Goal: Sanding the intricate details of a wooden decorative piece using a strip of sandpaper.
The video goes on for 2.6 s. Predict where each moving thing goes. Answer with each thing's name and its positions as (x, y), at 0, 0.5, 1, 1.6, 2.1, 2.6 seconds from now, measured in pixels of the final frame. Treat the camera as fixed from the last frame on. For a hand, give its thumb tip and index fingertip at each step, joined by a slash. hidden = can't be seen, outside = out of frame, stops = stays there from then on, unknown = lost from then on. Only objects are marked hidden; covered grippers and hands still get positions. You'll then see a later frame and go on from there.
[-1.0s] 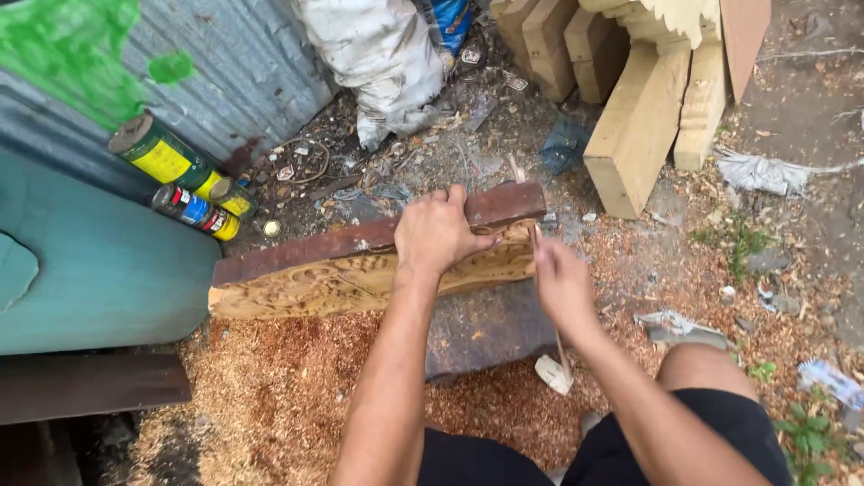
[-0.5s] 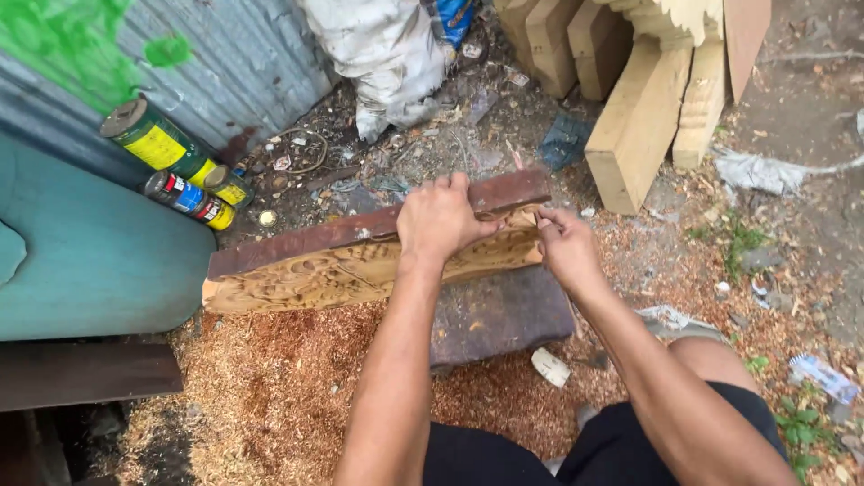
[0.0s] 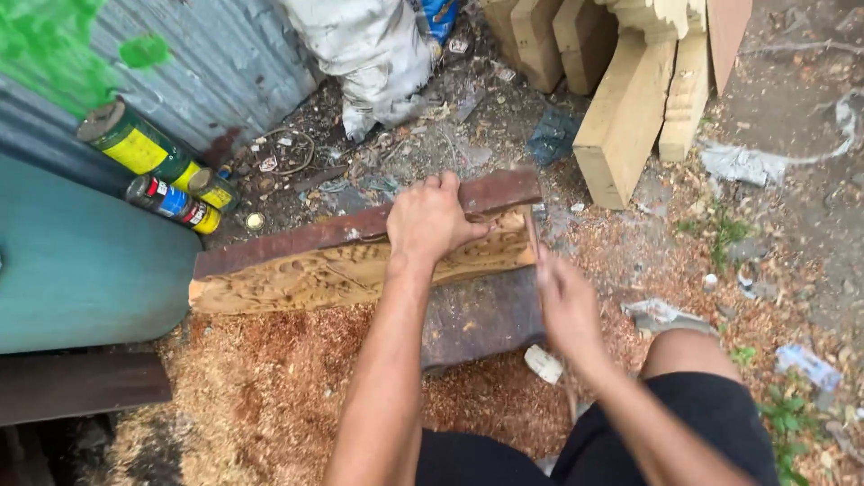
carved wooden decorative piece: (365, 254) (367, 258) (370, 252) (368, 256) (369, 261) (380, 265)
long thin sandpaper stick: (551, 312) (554, 339) (554, 290) (559, 334) (565, 334) (623, 368)
left hand: (489, 236)/(446, 192) (493, 237)/(447, 197) (494, 239)/(453, 199) (495, 244)/(452, 203) (491, 243)/(447, 200) (485, 241)/(437, 212)
right hand: (541, 268)/(530, 257) (544, 307)/(539, 285) (543, 247)/(531, 246) (552, 304)/(545, 287) (553, 310)/(552, 286) (612, 340)/(608, 314)

